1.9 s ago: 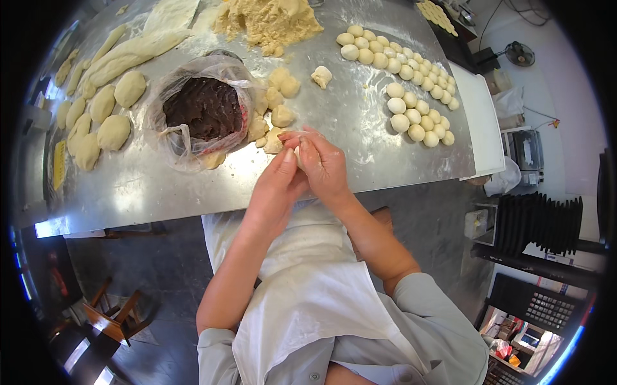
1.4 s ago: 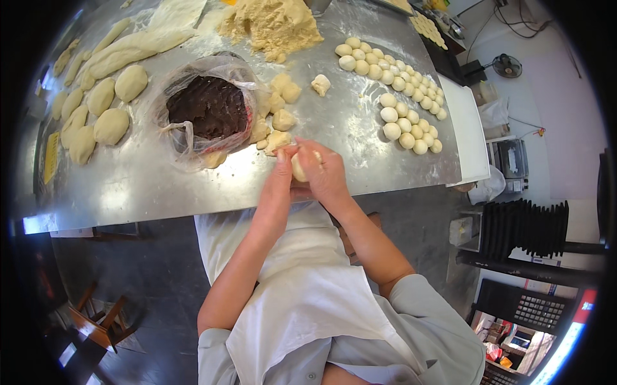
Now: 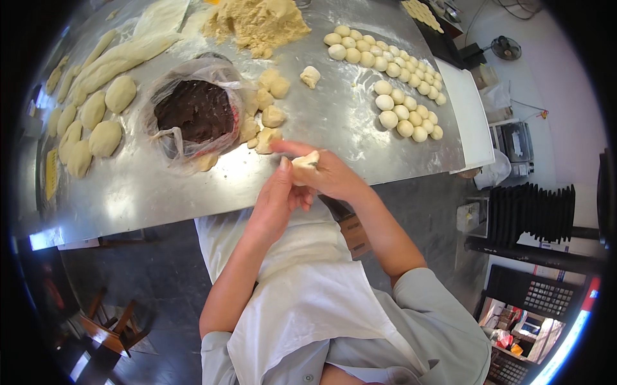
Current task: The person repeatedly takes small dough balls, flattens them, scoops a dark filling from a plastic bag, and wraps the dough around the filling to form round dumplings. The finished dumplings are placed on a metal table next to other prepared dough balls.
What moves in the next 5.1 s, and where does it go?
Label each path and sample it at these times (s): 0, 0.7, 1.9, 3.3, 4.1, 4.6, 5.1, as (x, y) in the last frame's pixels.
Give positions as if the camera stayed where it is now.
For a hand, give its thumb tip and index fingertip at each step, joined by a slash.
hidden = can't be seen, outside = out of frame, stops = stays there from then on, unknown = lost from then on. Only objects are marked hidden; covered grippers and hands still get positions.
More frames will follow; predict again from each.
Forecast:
round white dough dumpling: (304, 168) (310, 173) (311, 145) (370, 95) stops
pale dough piece for a dumpling: (309, 76) (309, 76) (309, 76) (310, 157) (326, 147) (334, 143) (277, 182)
tiny dough scrap: hidden (315, 151) (319, 120) stops
left hand: (280, 161)/(309, 164) (300, 149)/(322, 162) (261, 168)/(266, 159) (302, 146)/(307, 137) (291, 180)/(293, 168) (297, 168)/(298, 159) (270, 166)/(285, 164)
right hand: (290, 158)/(277, 151) (315, 151)/(315, 144) (305, 158)/(311, 132) (316, 156)/(308, 130) (324, 118)/(339, 93) (334, 137)/(341, 127) (321, 125)/(319, 114)

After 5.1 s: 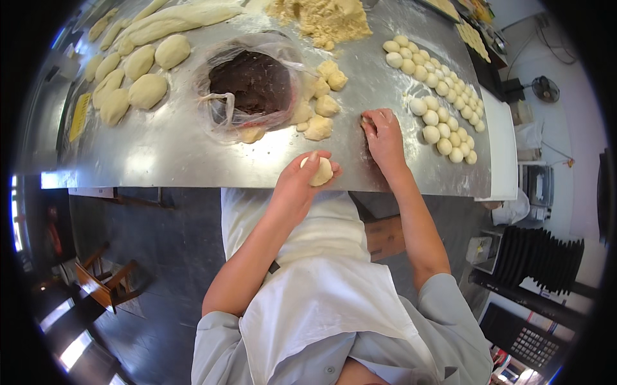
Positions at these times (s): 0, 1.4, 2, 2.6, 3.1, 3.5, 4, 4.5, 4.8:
pale dough piece for a dumpling: (317, 170) (259, 121) (256, 126) (256, 153) (249, 137) (251, 141) (296, 147) (326, 150) (322, 155)
dollop of dark filling: hidden hidden hidden hidden (251, 133) (248, 138) (294, 144) (326, 149) (320, 150)
left hand: (315, 153)/(328, 154) (264, 120)/(254, 106) (258, 122)/(252, 109) (258, 146)/(258, 132) (230, 125)/(248, 111) (254, 135)/(251, 118) (287, 143)/(299, 135) (314, 144)/(327, 144) (304, 144)/(320, 141)
right hand: (368, 125)/(368, 114) (258, 88)/(252, 76) (271, 88)/(267, 83) (260, 85)/(249, 74) (257, 142)/(249, 118) (265, 148)/(259, 133) (293, 176)/(295, 117) (313, 167)/(310, 125) (317, 169)/(323, 118)

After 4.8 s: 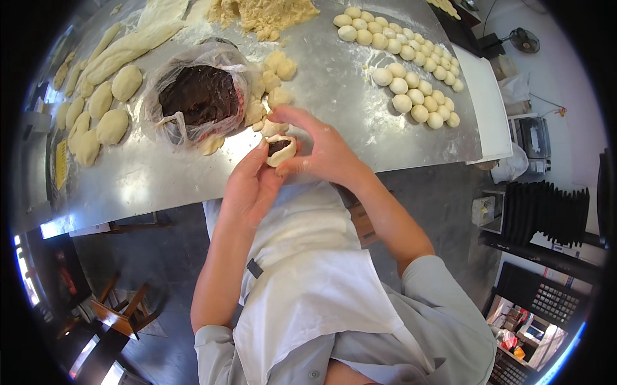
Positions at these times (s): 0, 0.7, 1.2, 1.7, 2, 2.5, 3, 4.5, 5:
pale dough piece for a dumpling: (280, 151) (287, 151) (273, 140) (273, 147) (286, 154) (295, 152) (308, 157) (327, 134) (387, 95)
left hand: (262, 144)/(279, 136) (281, 140)/(294, 138) (256, 137)/(279, 127) (250, 141)/(280, 132) (259, 137)/(293, 134) (270, 143)/(301, 143) (284, 145)/(310, 140) (257, 157)/(266, 149) (261, 161)/(269, 152)
right hand: (276, 168)/(274, 113) (270, 163)/(261, 126) (271, 135)/(259, 116) (262, 139)/(256, 114) (267, 149)/(262, 132) (281, 141)/(270, 136) (288, 146)/(279, 132) (319, 144)/(332, 115) (362, 129)/(367, 116)

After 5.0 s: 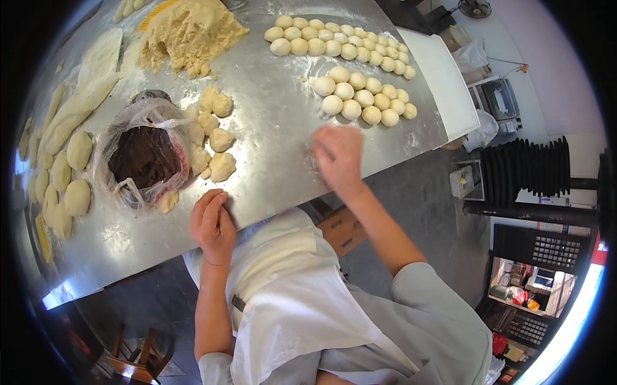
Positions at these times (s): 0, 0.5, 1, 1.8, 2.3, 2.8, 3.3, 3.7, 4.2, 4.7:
yellowish dough lump: (222, 105) (226, 98) (247, 169) (266, 148) (276, 137) (186, 230) (164, 213) (179, 192) (160, 208) (149, 232)
left hand: (217, 205)/(222, 196) (232, 208)/(236, 200) (249, 162)/(255, 149) (245, 205)/(249, 188) (233, 206)/(239, 190) (170, 223)/(182, 201) (167, 202)/(167, 188) (189, 182)/(185, 173) (166, 196)/(161, 183) (151, 219)/(148, 208)
right hand: (311, 147)/(313, 133) (224, 106)/(231, 90) (264, 175)/(250, 152) (247, 123)/(258, 90) (276, 132)/(283, 119) (190, 187)/(181, 172) (165, 146)/(153, 128) (166, 145)/(161, 136) (132, 135)/(122, 129) (117, 123)/(107, 120)

